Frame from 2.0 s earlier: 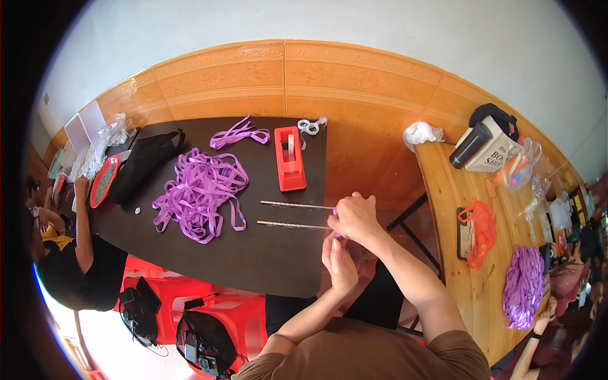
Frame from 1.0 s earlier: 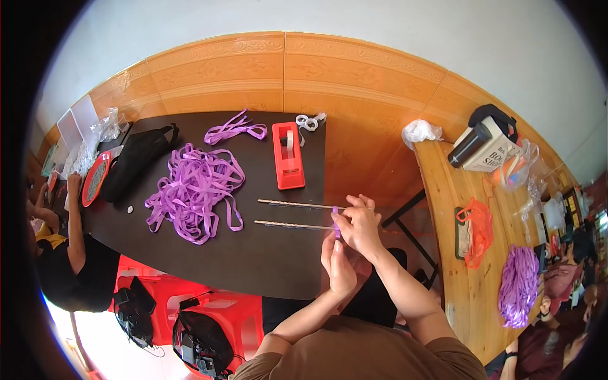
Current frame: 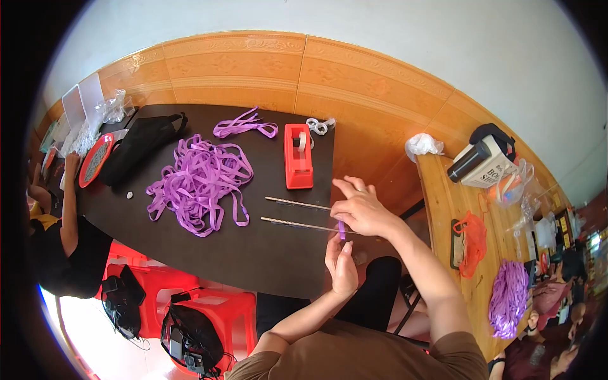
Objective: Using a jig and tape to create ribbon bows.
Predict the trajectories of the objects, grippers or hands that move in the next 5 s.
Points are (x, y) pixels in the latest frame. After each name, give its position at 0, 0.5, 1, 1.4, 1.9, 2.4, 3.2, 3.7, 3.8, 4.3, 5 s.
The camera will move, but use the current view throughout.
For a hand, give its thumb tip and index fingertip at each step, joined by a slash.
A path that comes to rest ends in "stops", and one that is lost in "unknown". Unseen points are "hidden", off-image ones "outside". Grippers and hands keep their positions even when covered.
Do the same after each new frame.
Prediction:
purple ribbon: (342, 229) (343, 230) (342, 230) (342, 230) (342, 227) (341, 229) (351, 241) hidden hidden hidden hidden
purple ribbon: hidden hidden hidden hidden hidden hidden (240, 207) (269, 256) (298, 269) (375, 274) (386, 268)
right hand: (341, 218)/(339, 216) (342, 222)/(341, 223) (341, 221)/(340, 223) (344, 223)/(343, 223) (340, 224)/(332, 206) (339, 216)/(339, 209) (355, 236)/(354, 238) (361, 234)/(361, 231) (370, 249)/(368, 242) (391, 269)/(390, 260) (395, 260)/(392, 256)

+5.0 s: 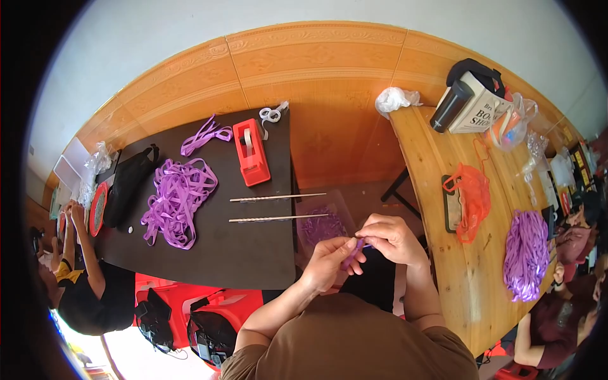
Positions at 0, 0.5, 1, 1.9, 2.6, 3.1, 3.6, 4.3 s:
purple ribbon: (357, 248) (349, 226) (316, 205) (319, 222) (316, 233) (319, 240) (321, 234) (319, 226)
left hand: (351, 242)/(361, 251) (344, 241)/(350, 244) (320, 220)/(325, 220) (321, 246)/(328, 246) (311, 271)/(316, 267) (321, 289)/(321, 285) (325, 252)/(324, 250) (319, 230)/(324, 226)
right hand: (367, 237)/(361, 234) (352, 206)/(352, 199) (311, 188)/(307, 179) (327, 258)/(324, 259) (318, 276)/(316, 276) (319, 288)/(319, 290) (323, 296)/(320, 293) (319, 302)/(317, 300)

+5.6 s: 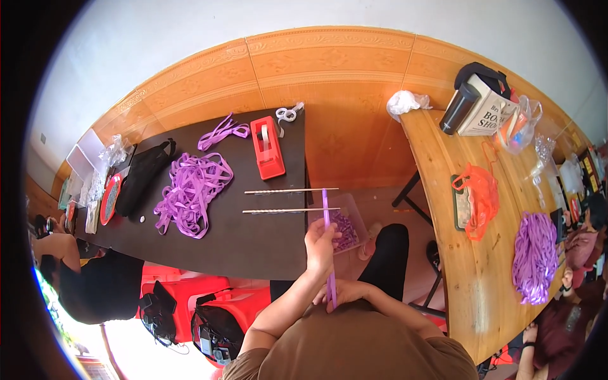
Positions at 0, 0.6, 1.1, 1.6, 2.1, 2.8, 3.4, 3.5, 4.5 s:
purple ribbon: (328, 228) (328, 226) (330, 225) (330, 224) (329, 222) (326, 217) (326, 216) (325, 217) (319, 166)
left hand: (331, 226)/(330, 220) (328, 222)/(331, 217) (330, 227)/(333, 225) (332, 223)/(333, 222) (330, 223)/(334, 219) (327, 225)/(335, 225) (328, 228)/(337, 225) (328, 228)/(337, 226) (329, 250)/(335, 244)
right hand: (327, 314)/(318, 305) (331, 311)/(322, 297) (336, 311)/(326, 295) (336, 309)/(328, 295) (332, 305)/(325, 292) (350, 208)/(350, 197) (331, 197)/(335, 181) (335, 198)/(337, 185) (315, 165)/(318, 173)

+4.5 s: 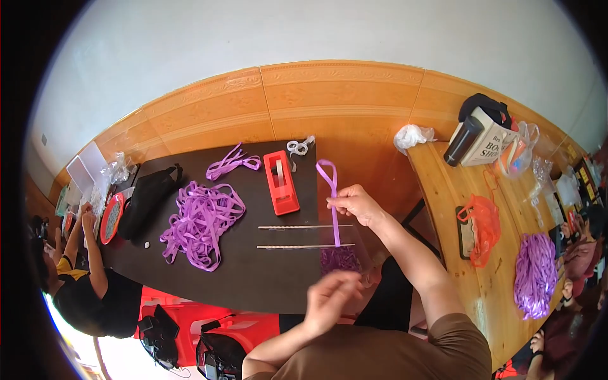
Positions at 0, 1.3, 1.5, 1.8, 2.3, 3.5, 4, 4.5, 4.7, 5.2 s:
purple ribbon: (333, 201) (337, 254) (339, 249) (339, 255) (343, 251) (337, 236) stops
left hand: (348, 285)/(354, 279) (340, 277)/(347, 276) (339, 282)/(348, 286) (342, 295)/(349, 294) (347, 283)/(349, 275) (338, 241)/(343, 236) (333, 247)/(338, 237) (338, 256)/(339, 244) (336, 255)/(341, 248) (319, 246)/(340, 244)
right hand: (330, 200)/(332, 208) (357, 264)/(354, 256) (346, 274)/(340, 266) (342, 274)/(339, 268) (345, 252)/(343, 244) (347, 249)/(342, 247) (341, 253)/(336, 252) (341, 253)/(338, 255) (341, 253)/(338, 255) (362, 235)/(358, 236)

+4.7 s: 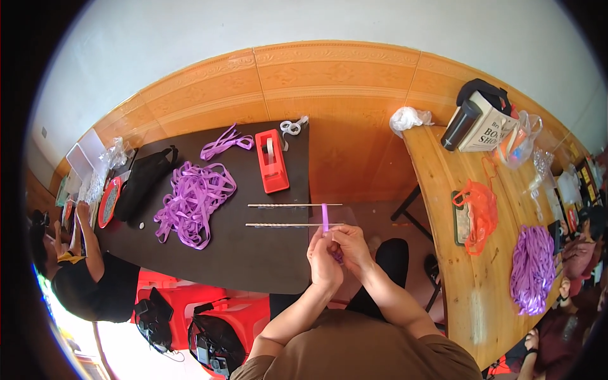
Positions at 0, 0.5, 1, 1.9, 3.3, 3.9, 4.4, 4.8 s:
left hand: (324, 236)/(330, 229) (306, 226)/(329, 224) (309, 225)/(332, 223) (310, 226)/(334, 224) (320, 216)/(326, 216) stops
right hand: (329, 233)/(326, 236) (350, 215)/(345, 215) (276, 165)/(282, 175) (293, 184)/(299, 187) (330, 216)/(336, 216) (324, 212)/(334, 216) (338, 210)/(336, 215) (336, 213)/(334, 216)

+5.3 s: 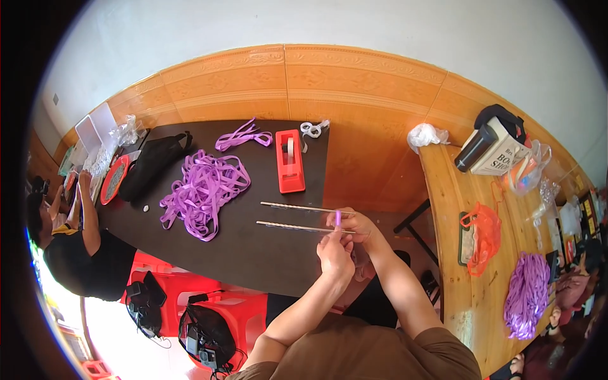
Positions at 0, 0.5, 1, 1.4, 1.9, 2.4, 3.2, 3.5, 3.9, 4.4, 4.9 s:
purple ribbon: (337, 220) (341, 221) (341, 222) (341, 226) (340, 226) (338, 222) (367, 232) (365, 226) (358, 239) hidden hidden
purple ribbon: hidden hidden hidden hidden hidden hidden hidden hidden hidden (229, 176) (310, 249)
left hand: (336, 227)/(339, 230) (340, 228)/(340, 233) (340, 226)/(341, 233) (341, 227)/(341, 232) (339, 227)/(342, 231) (337, 229)/(342, 231) (329, 276)/(336, 272) (230, 207)/(229, 204) (233, 200)/(231, 197) (222, 168)/(222, 172) (316, 205)/(321, 211)
right hand: (336, 225)/(329, 221) (351, 211)/(346, 209) (341, 216)/(333, 218) (336, 222)/(339, 221) (342, 222)/(343, 222) (340, 222)/(336, 201) (364, 221)/(363, 214) (366, 222)/(363, 225) (360, 230)/(361, 230) (382, 223)/(381, 221) (318, 231)/(319, 187)

